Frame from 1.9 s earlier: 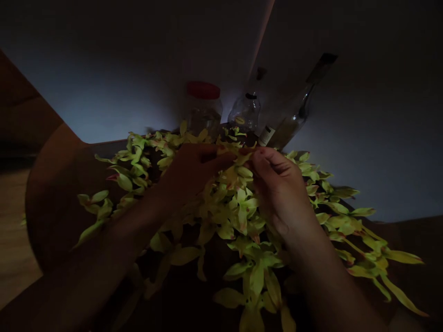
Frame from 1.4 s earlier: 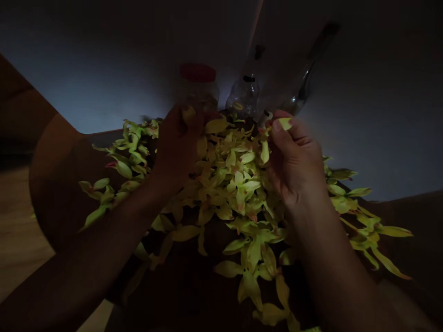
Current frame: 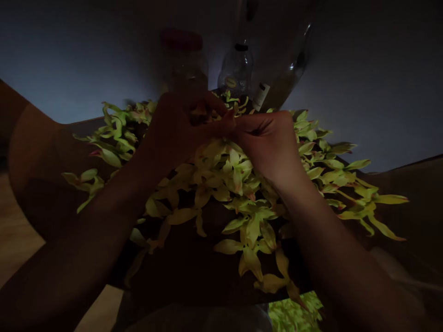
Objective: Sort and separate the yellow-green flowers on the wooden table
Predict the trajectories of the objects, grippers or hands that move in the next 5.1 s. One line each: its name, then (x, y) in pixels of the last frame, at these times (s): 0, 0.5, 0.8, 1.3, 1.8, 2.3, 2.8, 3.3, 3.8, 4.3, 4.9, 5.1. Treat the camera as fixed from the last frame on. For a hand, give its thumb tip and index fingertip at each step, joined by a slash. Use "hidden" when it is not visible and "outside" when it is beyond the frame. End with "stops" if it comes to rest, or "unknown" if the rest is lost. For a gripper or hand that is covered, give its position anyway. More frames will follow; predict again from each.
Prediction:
yellow-green flower sprig: (228, 123) (229, 121) (220, 119) (213, 125) (213, 119) (225, 120) (207, 85) (214, 87) (221, 89) (222, 107) (229, 106) (197, 77)
left hand: (234, 121)/(229, 119) (232, 118)/(226, 116) (226, 112)/(226, 107) (215, 107)/(216, 104) (207, 103)/(211, 104) (222, 109)/(224, 114) (201, 81)/(194, 105) unknown

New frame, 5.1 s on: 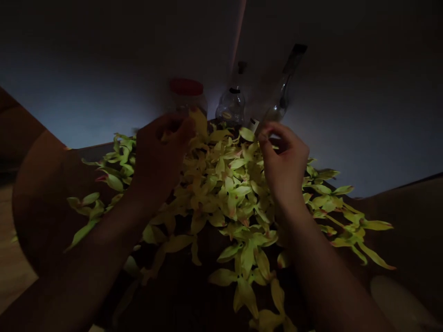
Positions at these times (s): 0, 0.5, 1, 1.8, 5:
yellow-green flower sprig: (198, 125) (219, 146) (219, 148) (221, 147) hidden
left hand: (198, 126)/(200, 136) (217, 147)/(222, 146) (218, 149)/(217, 147) (211, 138)/(212, 146) unknown
right hand: (259, 134)/(260, 130) (215, 156)/(208, 143) (217, 158)/(207, 147) (239, 153)/(225, 153) unknown

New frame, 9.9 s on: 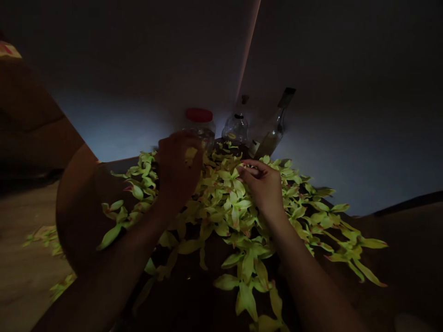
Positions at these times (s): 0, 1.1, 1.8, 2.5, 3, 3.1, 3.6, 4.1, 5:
yellow-green flower sprig: (194, 155) (216, 166) (230, 169) (228, 170) (221, 169) (221, 169) (222, 171) (225, 170) hidden
left hand: (201, 149)/(202, 150) (208, 155)/(209, 161) (225, 166)/(225, 166) (233, 174)/(230, 177) (226, 169)/(223, 171) (228, 168)/(223, 170) (228, 168)/(227, 172) (222, 166)/(220, 169) (221, 188)/(223, 172)
right hand: (237, 167)/(240, 165) (236, 167)/(237, 161) (229, 172)/(232, 164) (233, 170)/(229, 164) (226, 171)/(224, 164) (225, 172)/(224, 166) (224, 172)/(226, 168) (231, 170)/(232, 164) (239, 182)/(238, 170)

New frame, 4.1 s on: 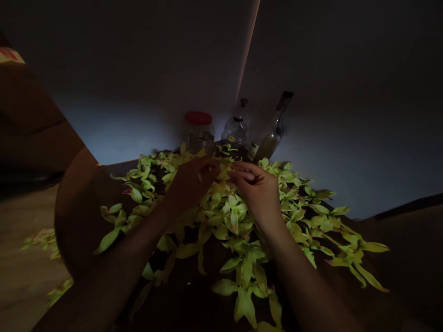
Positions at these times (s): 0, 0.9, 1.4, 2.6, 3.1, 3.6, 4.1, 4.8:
yellow-green flower cluster: hidden hidden (225, 174) (226, 167) (225, 176) (225, 176) (226, 178) (211, 166)
left hand: (220, 169)/(219, 171) (220, 190)/(221, 174) (216, 172)/(215, 171) (223, 168)/(223, 156) (226, 173)/(226, 174) (222, 172)/(223, 173) (224, 172)/(225, 175) (204, 154)/(206, 162)
right hand: (229, 173)/(231, 167) (238, 184)/(236, 172) (247, 173)/(242, 168) (236, 168)/(236, 182) (227, 183)/(230, 190) (225, 183)/(220, 185) (227, 184)/(225, 186) (244, 179)/(247, 188)

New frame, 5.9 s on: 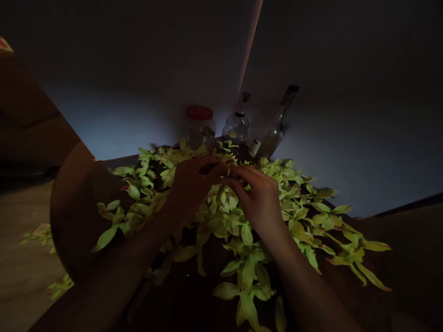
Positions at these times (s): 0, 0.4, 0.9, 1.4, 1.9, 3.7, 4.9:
yellow-green flower cluster: (227, 171) (229, 171) (227, 168) (228, 168) (227, 172) (199, 148) (229, 172)
left hand: (224, 166)/(226, 171) (228, 169)/(229, 177) (220, 156)/(218, 168) (229, 168)/(226, 170) (226, 165)/(225, 173) (191, 138)/(194, 152) (228, 171)/(229, 174)
right hand: (227, 177)/(222, 176) (230, 179)/(229, 181) (234, 172)/(230, 179) (226, 176)/(224, 171) (224, 180)/(224, 173) (244, 164)/(242, 164) (226, 181)/(229, 175)

